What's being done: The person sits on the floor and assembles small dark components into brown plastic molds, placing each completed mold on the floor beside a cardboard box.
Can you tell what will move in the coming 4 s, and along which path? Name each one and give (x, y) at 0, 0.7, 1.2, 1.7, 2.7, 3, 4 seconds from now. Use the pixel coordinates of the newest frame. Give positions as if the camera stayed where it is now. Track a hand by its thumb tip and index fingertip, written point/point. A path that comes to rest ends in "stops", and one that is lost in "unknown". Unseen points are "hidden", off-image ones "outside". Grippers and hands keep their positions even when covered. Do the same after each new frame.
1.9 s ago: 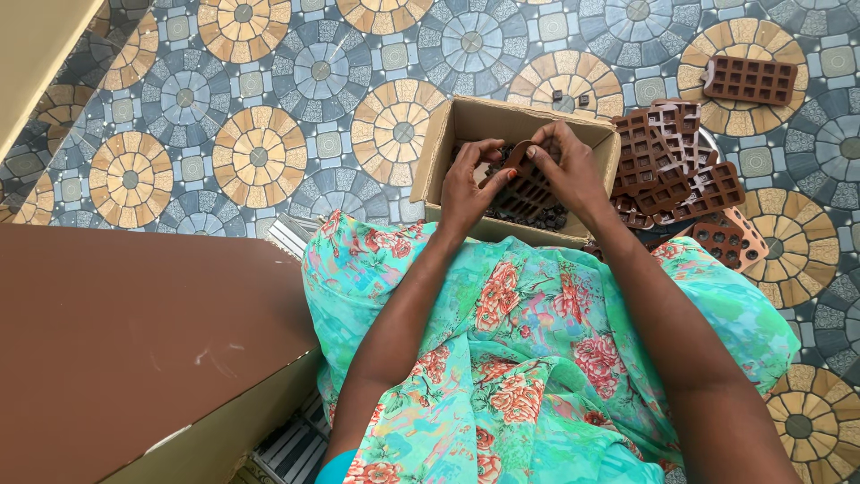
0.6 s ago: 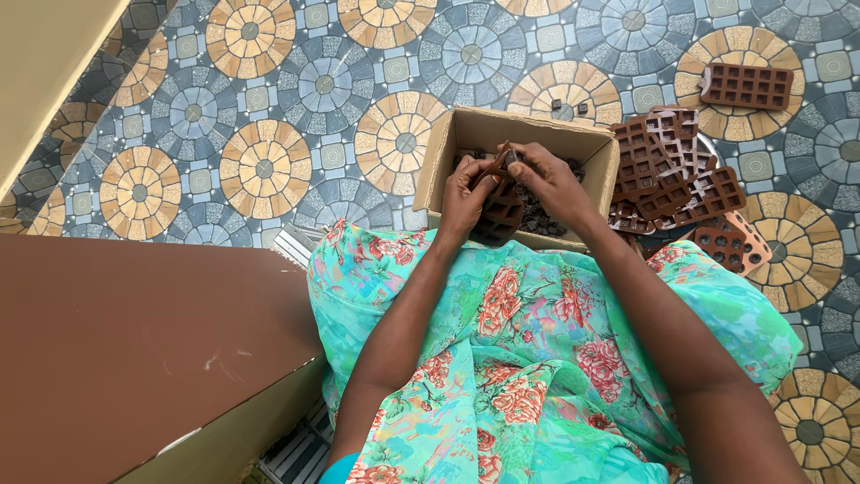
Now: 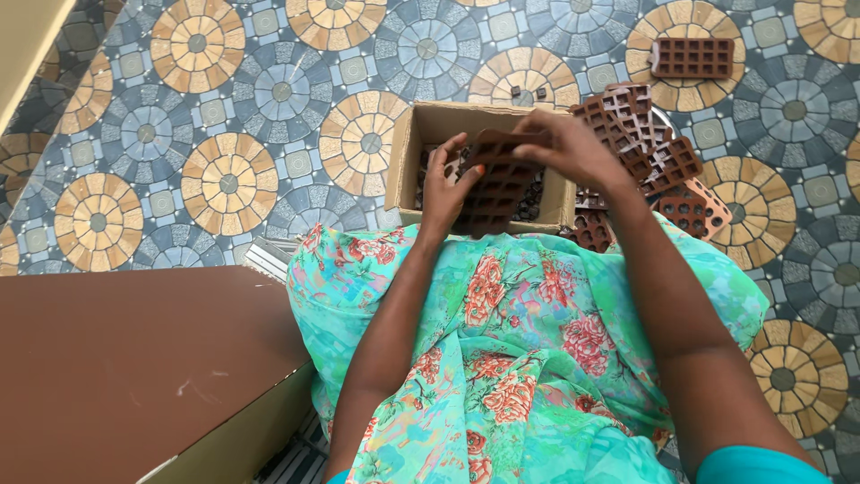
brown mold with square cavities: (497, 180) (677, 167) (709, 180) stops
reddish-brown mold with flower cavities: (687, 212) (687, 212) (687, 212) (685, 217) (442, 115) (437, 125) (467, 157)
left hand: (475, 170)/(465, 140) (526, 162)/(527, 156) (477, 144)/(481, 151) (400, 152)/(400, 150) (416, 122)/(429, 109) (429, 131)/(421, 121) (459, 148)/(459, 147)
right hand: (518, 155)/(522, 135) (785, 129)/(807, 109) (646, 303)/(650, 293) (629, 252)/(659, 231) (500, 148)/(498, 139) (463, 165)/(465, 143) (478, 144)/(478, 128)

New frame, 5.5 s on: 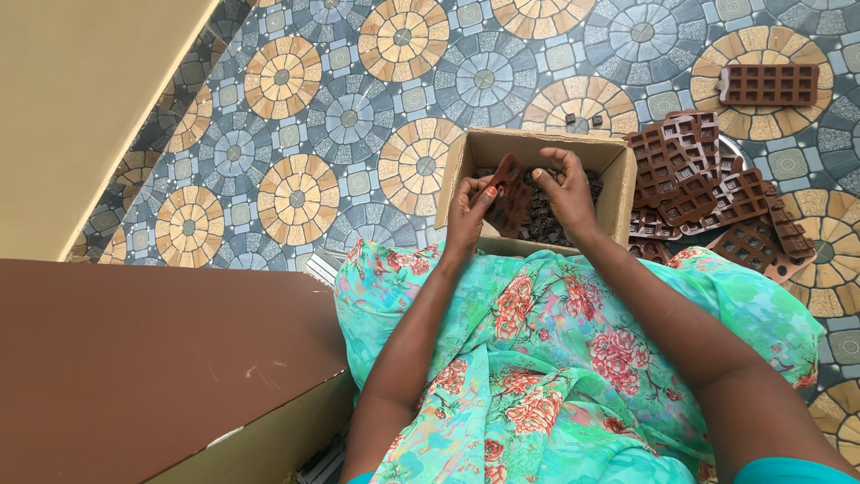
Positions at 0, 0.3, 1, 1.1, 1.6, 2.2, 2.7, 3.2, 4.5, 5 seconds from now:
reddish-brown mold with flower cavities: (508, 192) (513, 202) (509, 208) (505, 205) (508, 205) (523, 183) (517, 175) (518, 180) (504, 175) (504, 179)
left hand: (492, 189)/(492, 189) (493, 188)/(488, 185) (501, 200)/(495, 182) (496, 197)/(492, 180) (505, 203)/(491, 170) (506, 198)/(493, 170) (507, 198)/(499, 185) (512, 204)/(508, 190) (489, 190)/(476, 170) (494, 197)/(488, 171)
right hand: (535, 172)/(541, 156) (532, 175)/(522, 176) (503, 195)/(514, 178) (505, 193)/(507, 176) (531, 193)/(522, 163) (545, 164)/(538, 159) (516, 193)/(526, 171) (507, 200)/(527, 175) (553, 163)/(554, 150) (514, 190)/(523, 173)

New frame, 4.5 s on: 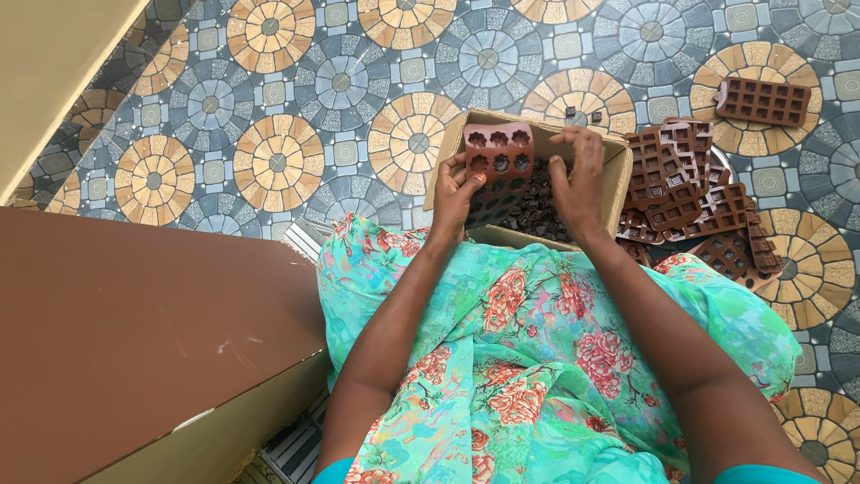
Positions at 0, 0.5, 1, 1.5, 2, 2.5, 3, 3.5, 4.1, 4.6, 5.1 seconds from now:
reddish-brown mold with flower cavities: (499, 164) (499, 168) (506, 156) (491, 158) (493, 164) (486, 167) (512, 157) (526, 149) (514, 199) (508, 145) (505, 165)
left hand: (483, 177)/(470, 155) (487, 185)/(482, 157) (488, 182)/(478, 148) (494, 175)/(489, 157) (498, 179)/(489, 153) (492, 176)/(485, 154) (501, 177)/(492, 150) (507, 185)/(507, 175) (511, 189)/(510, 180) (496, 179)/(493, 172) (493, 174)/(490, 162)
right hand: (552, 157)/(555, 144) (511, 180)/(521, 164) (551, 150)/(547, 141) (516, 173)/(523, 154) (527, 162)/(524, 150) (523, 163)/(522, 150) (535, 154)/(531, 138) (510, 181)/(522, 154) (540, 153)/(526, 154) (509, 181)/(521, 155) (564, 141)/(573, 121)

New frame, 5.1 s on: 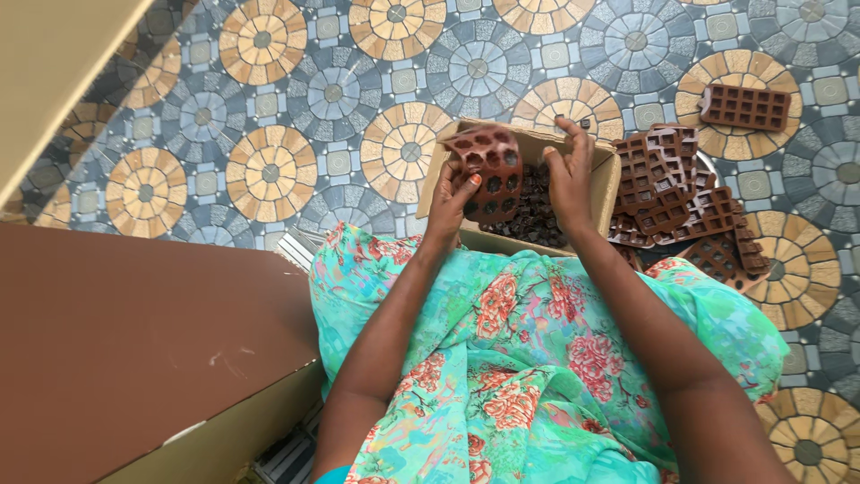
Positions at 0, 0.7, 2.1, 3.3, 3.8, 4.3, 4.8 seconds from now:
reddish-brown mold with flower cavities: (489, 171) (476, 164) (475, 157) (504, 174) (500, 191) (482, 177) (480, 176)
left hand: (477, 179)/(475, 167) (475, 177)/(470, 156) (479, 182)/(473, 159) (491, 189)/(486, 173) (486, 194)/(494, 176) (464, 178)/(466, 169) (465, 179)/(466, 167)
right hand: (546, 146)/(554, 127) (496, 177)/(507, 157) (514, 168)/(502, 163) (539, 159)/(572, 127) (494, 191)/(502, 168) (549, 141)/(556, 128) (501, 174)/(500, 164)

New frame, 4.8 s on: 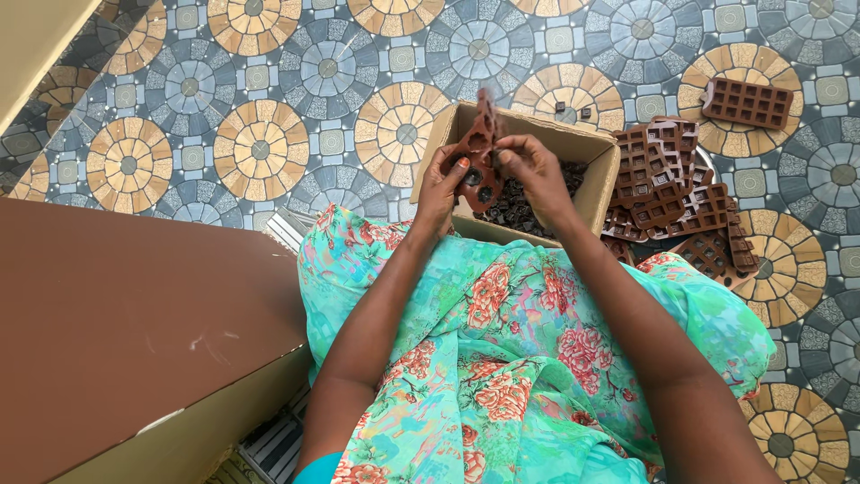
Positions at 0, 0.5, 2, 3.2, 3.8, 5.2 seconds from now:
reddish-brown mold with flower cavities: (481, 157) (473, 152) (496, 184) (493, 178) (477, 157) (508, 193)
left hand: (465, 160)/(467, 147) (457, 154)/(456, 142) (486, 168)/(484, 157) (478, 163)/(480, 160) (474, 164)/(476, 158) (488, 163)/(486, 146)
right hand: (503, 156)/(502, 146) (515, 153)/(511, 148) (511, 166)/(512, 151) (514, 153)/(515, 138) (486, 172)/(490, 157) (508, 167)/(516, 146)

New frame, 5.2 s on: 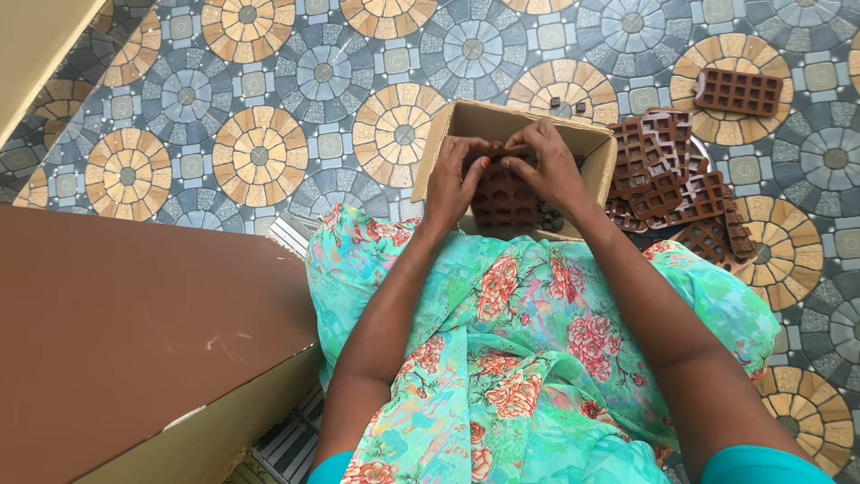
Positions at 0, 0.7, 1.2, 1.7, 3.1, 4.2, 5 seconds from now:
reddish-brown mold with flower cavities: (505, 192) (640, 136) (606, 106) stops
brown mold with square cavities: (705, 242) (705, 242) (705, 242) (702, 223) (516, 147) (511, 139) (507, 156)
left hand: (485, 161)/(483, 144) (500, 157)/(486, 157) (502, 146)/(491, 155) (480, 150)/(476, 149) (506, 149)/(506, 136) (491, 144)/(484, 117) (495, 145)/(493, 146)
right hand: (505, 165)/(511, 144) (853, 214)/(859, 209) (669, 258)/(675, 256) (716, 231)/(717, 235) (501, 148)/(520, 118) (555, 113)/(550, 105) (507, 148)/(526, 129)

